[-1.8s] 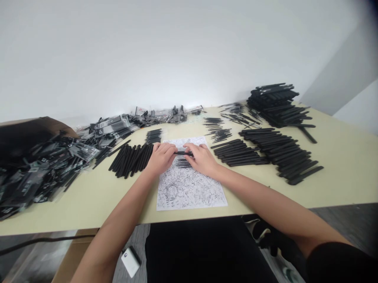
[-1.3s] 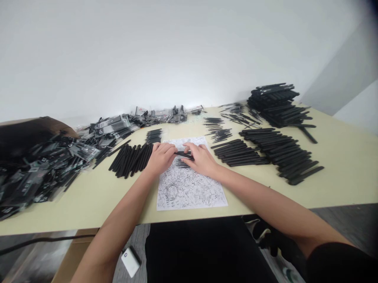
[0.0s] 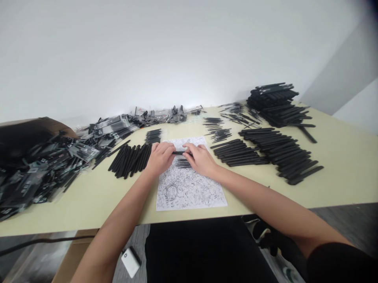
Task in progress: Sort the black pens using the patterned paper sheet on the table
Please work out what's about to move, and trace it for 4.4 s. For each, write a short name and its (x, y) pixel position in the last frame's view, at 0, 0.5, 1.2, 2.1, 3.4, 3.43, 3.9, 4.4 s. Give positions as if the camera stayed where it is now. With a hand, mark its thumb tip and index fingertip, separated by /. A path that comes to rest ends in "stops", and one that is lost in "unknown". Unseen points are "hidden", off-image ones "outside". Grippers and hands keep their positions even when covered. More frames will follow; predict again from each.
black pen: (181, 153) (180, 150) (135, 136) (139, 151) hidden hidden hidden hidden
left hand: (175, 153)/(175, 151) (172, 148)/(173, 144) (140, 137)/(139, 133) (143, 148)/(142, 147) (156, 150)/(158, 144) (156, 150)/(159, 144) (159, 152)/(158, 149) (158, 150)/(156, 145)
right hand: (185, 153)/(181, 148) (185, 154)/(182, 149) (184, 157)/(182, 147) (205, 149)/(201, 148) (209, 148)/(203, 145) (209, 147)/(202, 144) (203, 146)/(196, 144) (195, 150)/(187, 148)

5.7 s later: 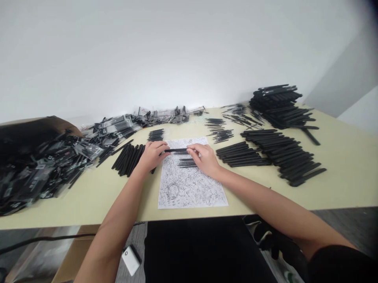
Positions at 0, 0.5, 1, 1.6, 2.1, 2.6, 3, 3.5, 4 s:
right hand: (189, 149)/(186, 150) (188, 150)/(190, 142) (190, 149)/(190, 147) (190, 149)/(190, 148) (191, 149)/(190, 148) (189, 151)/(188, 150) (192, 150)/(190, 152) (195, 149)/(190, 148) (196, 147)/(194, 147)

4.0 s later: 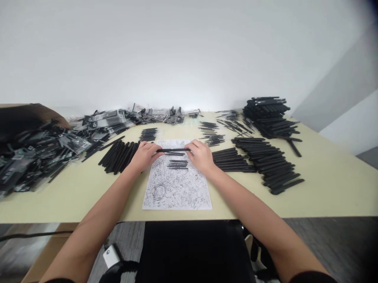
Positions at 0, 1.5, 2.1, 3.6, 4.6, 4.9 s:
black pen barrel: (178, 150) (200, 147) (184, 149) (159, 140) (163, 141) (165, 142)
left hand: (164, 153)/(161, 152) (157, 147)/(156, 151) (159, 149)/(158, 152) (155, 139)/(160, 145) (160, 140)/(163, 146) (161, 141)/(164, 148)
right hand: (187, 150)/(185, 150) (207, 147)/(202, 147) (188, 152)/(187, 150) (172, 170)/(174, 172) (204, 143)/(205, 145) (214, 137)/(216, 141)

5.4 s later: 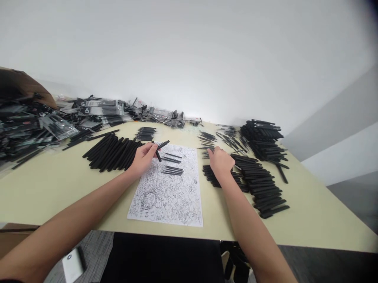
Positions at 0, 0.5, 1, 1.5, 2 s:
black pen barrel: (162, 145) (160, 145) (167, 152) (171, 156) (171, 157)
black pen cap section: (158, 156) (156, 156) (160, 160) (163, 149) (164, 150)
thin pen refill: (210, 149) (201, 140) (185, 152) (183, 157) (177, 158)
left hand: (158, 144)/(160, 151) (157, 144)/(157, 152) (162, 151)/(161, 158) (167, 157)/(167, 160) (167, 157)/(169, 160)
right hand: (210, 150)/(215, 153) (206, 151)/(201, 143) (189, 155)/(185, 152) (189, 157)/(182, 155) (186, 161)/(178, 156)

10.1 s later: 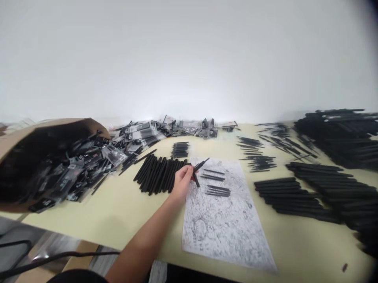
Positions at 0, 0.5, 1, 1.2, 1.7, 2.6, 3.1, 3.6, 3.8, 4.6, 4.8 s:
black pen barrel: (198, 167) (199, 167) (199, 165) (201, 166) (202, 166) (199, 160) (203, 161) (197, 160) (198, 159) (203, 161) (202, 161)
black pen cap section: (196, 179) (196, 180) (196, 179) (195, 179) (195, 178) (199, 174) (214, 167) (240, 150) (235, 152) (241, 150) (240, 150)
thin pen refill: (205, 161) (206, 162) (207, 160) (208, 161) (211, 162) (210, 148) (216, 150) (206, 156) (206, 156) (212, 158) (211, 158)
left hand: (193, 166)/(196, 173) (193, 167)/(197, 173) (195, 167)/(197, 170) (196, 167)/(197, 171) (198, 167)/(197, 172) (194, 164)/(196, 165) (198, 164)/(199, 165) (194, 162)/(194, 164) (193, 161)/(194, 163) (197, 165)/(199, 163) (197, 166)/(199, 162)

